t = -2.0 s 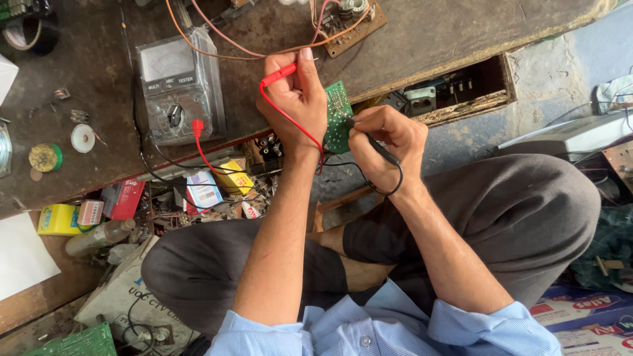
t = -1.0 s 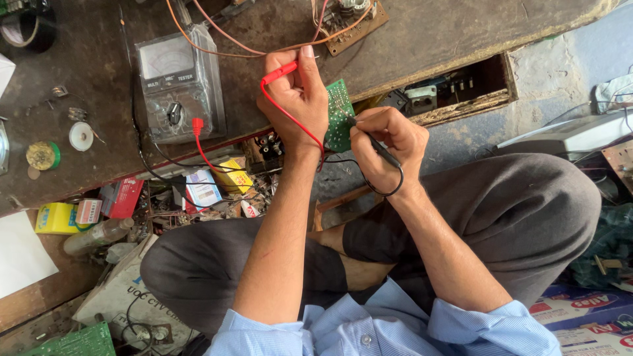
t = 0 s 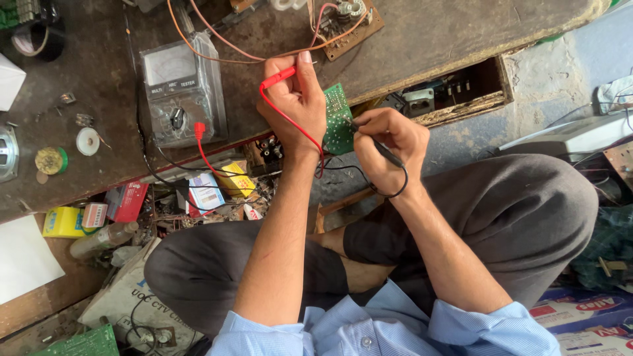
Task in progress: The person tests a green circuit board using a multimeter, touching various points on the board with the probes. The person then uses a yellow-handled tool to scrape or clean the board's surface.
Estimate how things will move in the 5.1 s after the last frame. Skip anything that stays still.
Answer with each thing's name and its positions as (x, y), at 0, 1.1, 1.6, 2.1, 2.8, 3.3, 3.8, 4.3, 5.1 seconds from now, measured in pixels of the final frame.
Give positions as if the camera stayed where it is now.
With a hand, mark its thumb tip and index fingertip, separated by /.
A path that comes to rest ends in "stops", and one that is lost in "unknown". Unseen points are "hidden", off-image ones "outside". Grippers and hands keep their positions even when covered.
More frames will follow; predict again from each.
small green circuit board: (337, 119) (337, 119) (337, 119) (337, 119) (333, 123) (263, 165) (251, 173) (256, 180) (265, 182)
red multimeter probe: (280, 76) (279, 144) (294, 140) (274, 159) hidden hidden hidden hidden hidden
wooden tool drawer: (434, 100) (434, 100) (434, 100) (434, 100) (434, 100) (369, 127) (382, 141) stops
yellow toothbrush: hidden hidden hidden hidden hidden (277, 207) (277, 207) (277, 207) (307, 196)
left hand: (304, 53)/(303, 63) (298, 133)/(288, 124) (317, 130)/(306, 121) (298, 142)/(291, 134) (340, 148)/(311, 135) (251, 188)/(262, 178) (243, 190)/(262, 177) (252, 194)/(264, 188) (257, 194)/(264, 182)
right hand: (363, 131)/(366, 131) (353, 140)/(353, 126) (359, 133)/(363, 118) (369, 133)/(372, 120) (406, 186)/(387, 154) (366, 162)/(348, 133) (401, 205)/(382, 184) (452, 135)/(440, 109) (372, 165)/(366, 154)

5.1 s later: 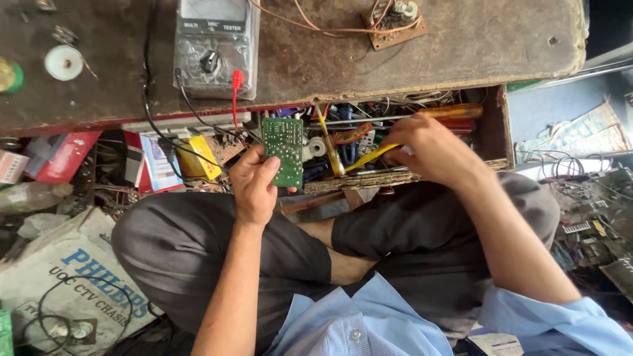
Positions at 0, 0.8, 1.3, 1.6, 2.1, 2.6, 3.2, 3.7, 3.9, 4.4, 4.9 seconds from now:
small green circuit board: (283, 151) (320, 104) (322, 104) (324, 103) (328, 100) (325, 99) (322, 95) (318, 100) (318, 99) (324, 101) (323, 100)
yellow toothbrush: (381, 152) (412, 139) (325, 116) (332, 99) (351, 95) (353, 92) (362, 91) (367, 93) (370, 91) (361, 80) (357, 94)
left hand: (273, 161)/(282, 151) (338, 137)/(325, 108) (324, 138)/(308, 102) (318, 134)/(308, 98) (313, 124)/(308, 92) (306, 122)/(304, 95) (306, 118)/(304, 94) (296, 115)/(294, 85) (296, 117)/(296, 91) (303, 117)/(299, 88) (301, 117)/(298, 91)
right hand: (388, 154)/(383, 143) (418, 160)/(420, 131) (365, 152)/(359, 121) (371, 140)/(364, 110) (372, 139)/(367, 109) (372, 137)/(364, 110) (373, 141)/(364, 115) (373, 146)/(367, 119) (377, 146)/(371, 119) (371, 133)/(363, 104) (374, 143)/(367, 115)

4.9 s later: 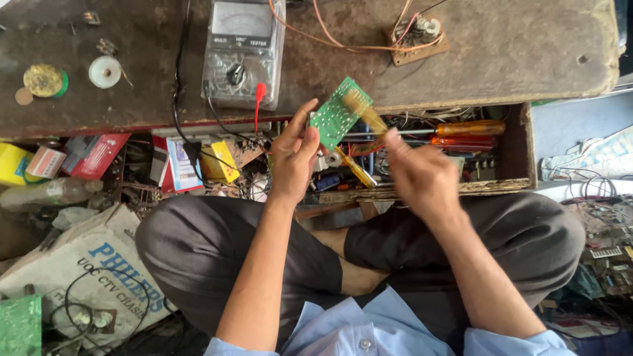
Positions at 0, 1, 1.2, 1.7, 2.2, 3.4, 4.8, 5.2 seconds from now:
small green circuit board: (340, 114) (341, 122) (335, 131) (332, 126) (347, 179) (338, 135) (327, 128) (333, 144)
yellow toothbrush: (372, 118) (345, 154) (368, 122) (370, 118) (432, 138) (381, 131) (368, 122) (419, 108)
left hand: (317, 131)/(315, 104) (312, 128)/(321, 110) (310, 118)/(314, 118) (302, 116)/(310, 127) (329, 153)/(341, 162) (309, 111)/(315, 142) (297, 119)/(308, 134) (306, 133)/(315, 153)
right hand: (389, 159)/(383, 131) (370, 178)/(361, 150) (388, 158)/(383, 131) (388, 152)/(390, 124) (385, 193)/(398, 142) (402, 157)/(397, 140) (391, 154)/(385, 132) (425, 141)/(433, 117)

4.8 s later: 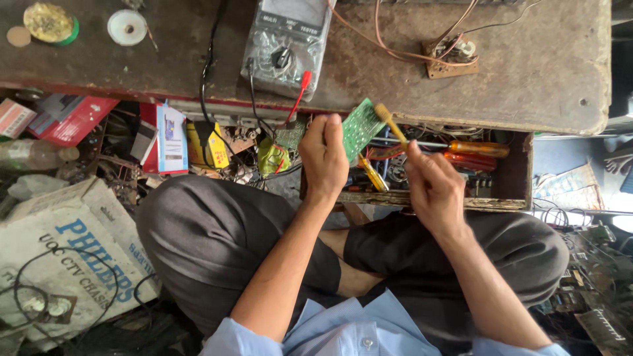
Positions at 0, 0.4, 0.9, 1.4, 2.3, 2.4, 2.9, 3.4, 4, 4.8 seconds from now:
small green circuit board: (359, 130) (361, 145) (356, 146) (353, 145) stops
yellow toothbrush: (396, 130) (442, 124) (426, 131) (423, 132) (375, 149) (373, 140) (379, 137) (385, 131) (392, 143) (384, 133)
left hand: (333, 116)/(337, 132) (338, 131)/(341, 152) (332, 135)/(336, 153) (325, 134)/(331, 154) (320, 130)/(329, 149) (318, 132)/(330, 147) stops
right hand: (413, 163)/(412, 141) (443, 156)/(453, 134) (434, 162)/(439, 139) (431, 163)/(436, 141) (396, 166)/(392, 155) (393, 162)/(394, 163) (398, 158)/(397, 157) (405, 150)/(405, 136) (402, 165)/(402, 159) (393, 160)/(392, 152)

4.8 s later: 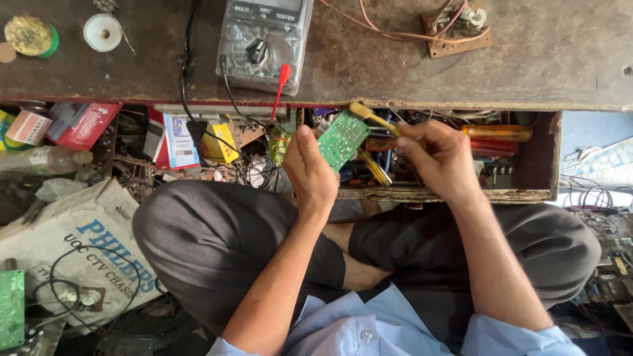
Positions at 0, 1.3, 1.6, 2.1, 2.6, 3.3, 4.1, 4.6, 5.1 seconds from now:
yellow toothbrush: (383, 122) (374, 126) (361, 155) (369, 143) (364, 170) (388, 136) (387, 138) (378, 149) (359, 161)
left hand: (301, 128)/(323, 140) (289, 137)/(324, 144) (292, 132)/(323, 137) (294, 134)/(326, 142) (288, 131)/(326, 142) stops
right hand: (394, 152)/(392, 143) (389, 157)/(385, 155) (378, 169)/(377, 158) (391, 157)/(387, 144) (394, 175)/(390, 164) (409, 149)/(407, 134) (405, 151)/(402, 137) (396, 163)/(391, 151) (388, 167)/(383, 155)

